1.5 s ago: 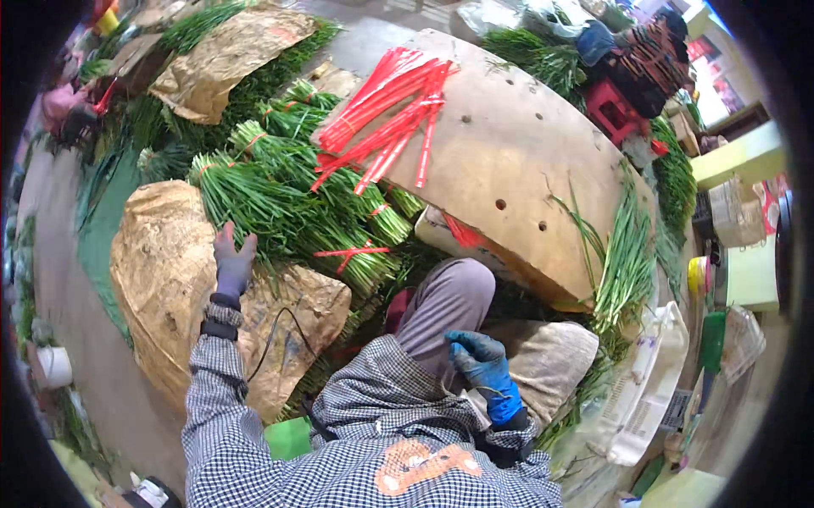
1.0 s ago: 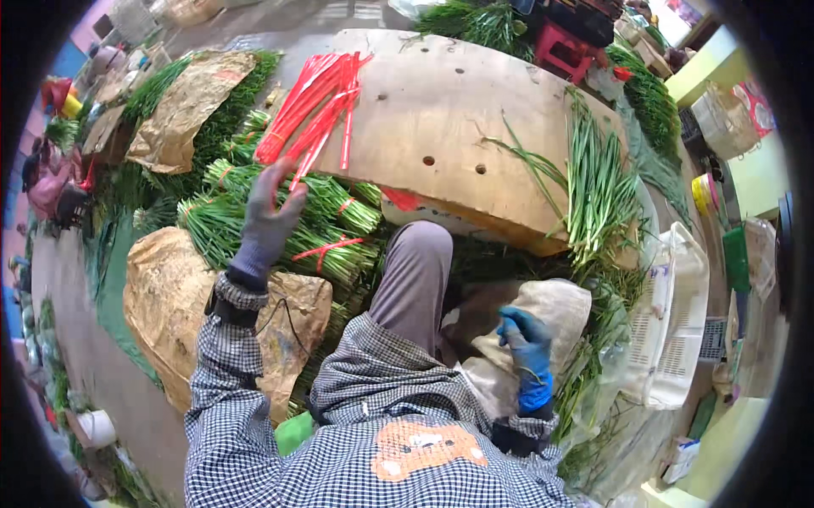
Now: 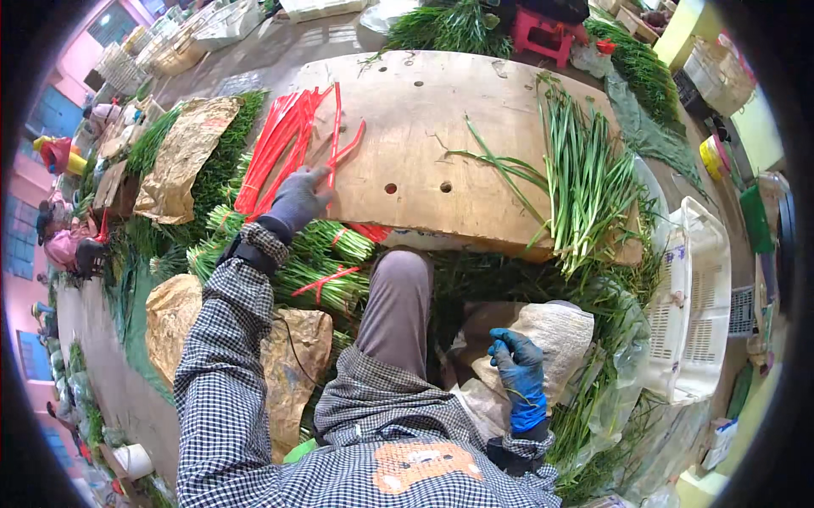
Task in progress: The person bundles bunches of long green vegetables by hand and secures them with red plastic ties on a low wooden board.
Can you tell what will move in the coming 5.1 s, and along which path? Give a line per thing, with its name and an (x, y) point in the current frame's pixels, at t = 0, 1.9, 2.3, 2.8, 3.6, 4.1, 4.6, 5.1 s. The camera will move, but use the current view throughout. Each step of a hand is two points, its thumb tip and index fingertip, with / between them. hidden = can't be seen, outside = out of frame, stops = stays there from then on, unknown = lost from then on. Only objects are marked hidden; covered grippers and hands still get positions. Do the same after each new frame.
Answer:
bunch of long green chives: (581, 178) (604, 208) (605, 229) (565, 288) (658, 244) (648, 115) (619, 52) (665, 162)
red plastic tie: (343, 152) (377, 157) stops
left hand: (327, 191)/(328, 172) (590, 280)/(574, 282) (567, 337)/(571, 294) (555, 280)/(572, 294) (629, 337)/(628, 311) (696, 161)/(690, 140) (688, 124)/(681, 111) (703, 203)/(701, 201)
right hand: (496, 347)/(496, 334) (572, 266)/(572, 256) (581, 300)/(584, 294) (515, 388)/(521, 371) (585, 340)/(596, 307) (607, 192)/(614, 167) (587, 128)/(582, 97) (657, 208)/(662, 203)

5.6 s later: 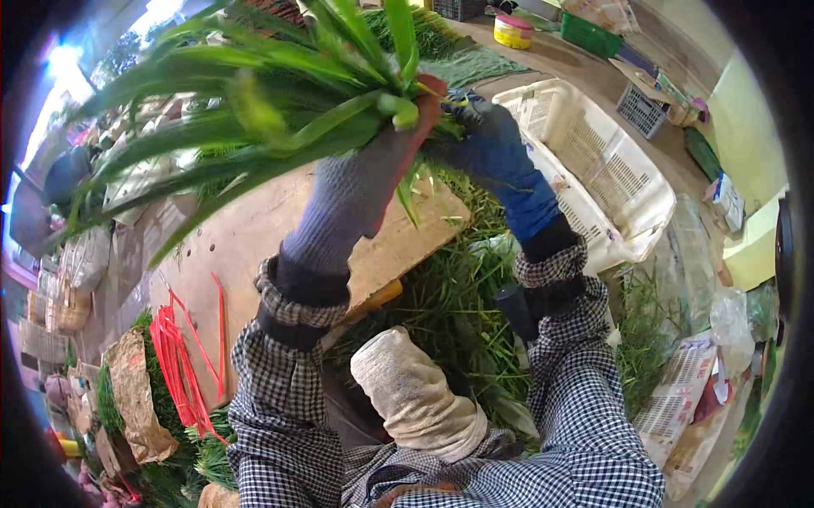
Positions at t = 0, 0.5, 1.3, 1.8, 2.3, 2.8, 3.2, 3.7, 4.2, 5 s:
bunch of long green chives: (343, 108) (280, 273) (357, 382) (365, 377) (366, 376) (362, 376) (362, 385) (356, 390) (362, 402) (374, 410)
left hand: (433, 104)/(442, 91) (237, 282)/(247, 270) (289, 396)/(304, 380) (296, 405)/(304, 386) (288, 414)/(299, 399) (281, 415)/(291, 402) (295, 424)/(298, 408) (292, 433)/(297, 416) (296, 428)/(305, 412) (314, 421)/(328, 409)
right hand: (416, 145)/(423, 107) (438, 283)/(450, 254) (451, 328)/(444, 311) (448, 354)/(460, 338) (487, 339)/(487, 333) (451, 338)/(455, 307) (445, 319)/(439, 317) (455, 281)/(456, 258) (425, 366)/(421, 336) (494, 365)/(484, 347)

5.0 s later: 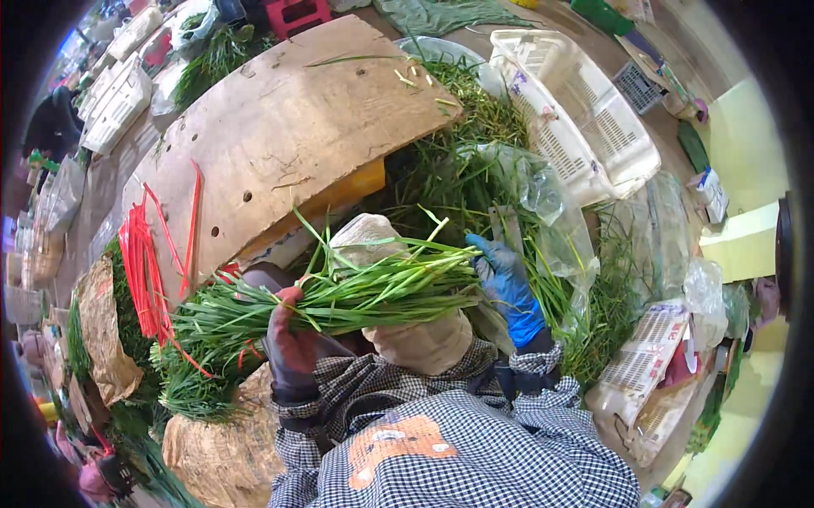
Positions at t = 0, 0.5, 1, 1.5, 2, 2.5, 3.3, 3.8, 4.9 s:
bunch of long green chives: (350, 295) (331, 299) (337, 302) (329, 307) (339, 314) (345, 315) (348, 298) (354, 290) (355, 304)
left hand: (283, 304)/(299, 292) (258, 307)/(269, 294) (266, 307)/(273, 293) (261, 315)/(268, 299) (293, 343)/(288, 321) (286, 336)/(293, 321) (301, 354)/(307, 338) (307, 342)/(315, 326) (305, 334)/(297, 320)
right hand: (478, 261)/(470, 239) (580, 311)/(579, 305) (492, 264)/(496, 233) (483, 232)/(477, 226) (481, 255)/(476, 254) (512, 314)/(515, 296) (603, 329)/(608, 322) (449, 236)/(448, 209) (569, 336)/(582, 318)

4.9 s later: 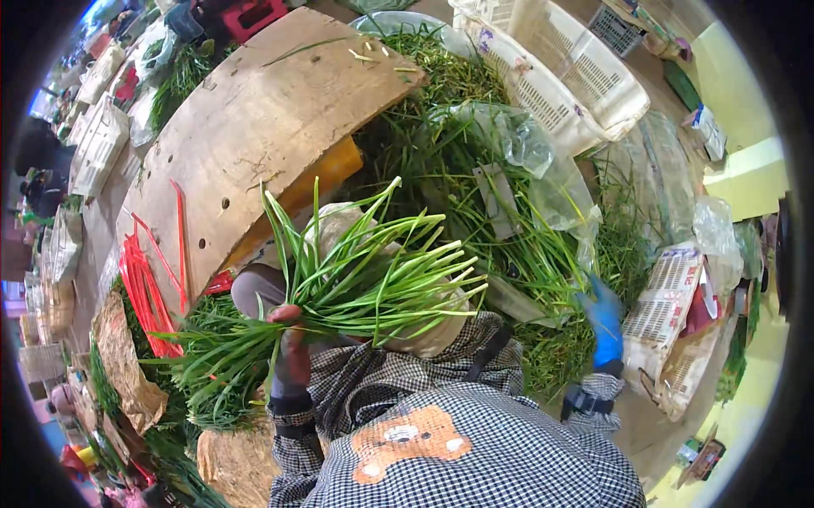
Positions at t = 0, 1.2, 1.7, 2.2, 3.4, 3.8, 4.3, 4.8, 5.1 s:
bunch of long green chives: (346, 290) (338, 289) (340, 283) (332, 286) (341, 277) (329, 266) (329, 266) (335, 264) (328, 259)
left hand: (299, 327)/(291, 314) (298, 318)/(287, 300) (293, 320)/(290, 305) (291, 321)/(287, 308) (275, 312)/(279, 291) (276, 314)/(274, 290) (280, 310)/(279, 289) (291, 305)/(289, 284) (282, 305)/(283, 282)
right hand: (579, 294)/(591, 273) (562, 250)/(565, 246) (400, 189)/(396, 178) (422, 191)/(426, 192) (475, 210)/(468, 203) (507, 213)/(503, 211) (443, 256)/(444, 251) (566, 293)/(579, 269) (449, 274)/(449, 242)

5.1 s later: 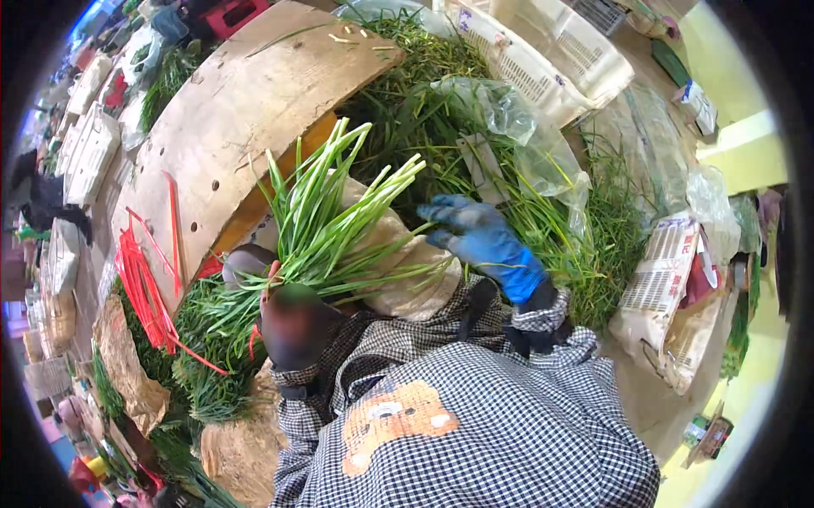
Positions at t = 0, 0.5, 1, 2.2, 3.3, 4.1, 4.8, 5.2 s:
bunch of long green chives: (318, 235) (316, 237) (319, 233) (298, 249) (294, 64) (268, 169) (265, 172) (273, 168)
left hand: (273, 283)/(274, 260) (272, 285)/(271, 263) (269, 283)/(273, 261) (241, 286)/(250, 258) (146, 194)/(153, 158) (307, 217)/(330, 204) (316, 217)/(338, 203) (323, 217)/(338, 208)
right hand: (436, 237)/(434, 205) (588, 228)/(590, 223) (432, 250)/(427, 244) (412, 167)/(406, 150) (269, 91)/(272, 63) (279, 139)/(281, 123) (284, 149)/(277, 134) (306, 178)/(309, 143)

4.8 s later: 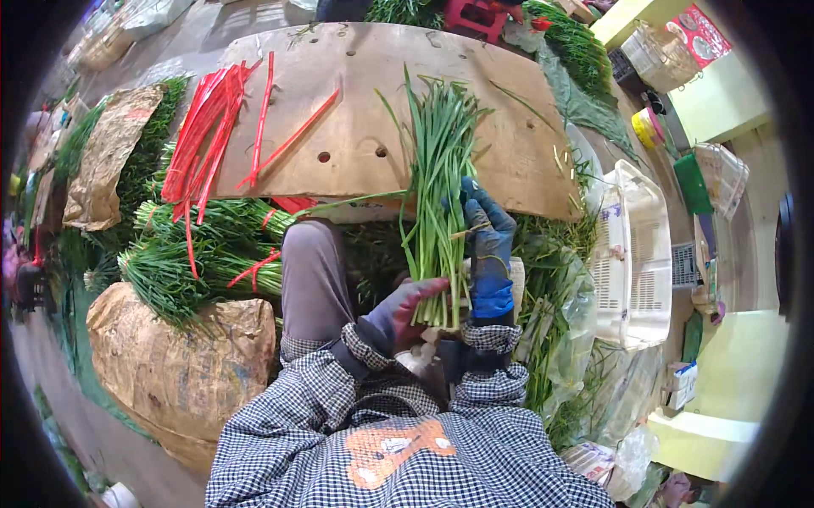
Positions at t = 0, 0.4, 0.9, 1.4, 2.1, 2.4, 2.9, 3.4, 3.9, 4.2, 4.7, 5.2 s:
bunch of long green chives: (438, 197) (443, 198) (441, 195) (428, 198) (420, 201) (427, 200) (424, 199) (419, 189) (415, 198) (411, 203) (411, 200) (406, 192)
left hand: (443, 276)/(460, 278) (442, 277)/(451, 277) (433, 280)/(452, 282) (434, 286)/(441, 284) (424, 279)/(437, 277) (429, 280)/(443, 278) (421, 280)/(431, 283) (411, 263)/(436, 270) (411, 277)/(436, 282) (409, 283)/(433, 285) (408, 279)/(430, 281) (395, 268)/(423, 271)
right hand: (471, 202)/(474, 182) (465, 242)/(483, 213) (464, 257)/(464, 239) (472, 214)/(475, 216) (509, 248)/(509, 244) (451, 267)/(454, 275) (434, 291)/(433, 292) (460, 277)/(457, 275) (460, 266)/(459, 269) (452, 236)/(454, 238) (625, 263)/(619, 259) (537, 264)/(552, 243)

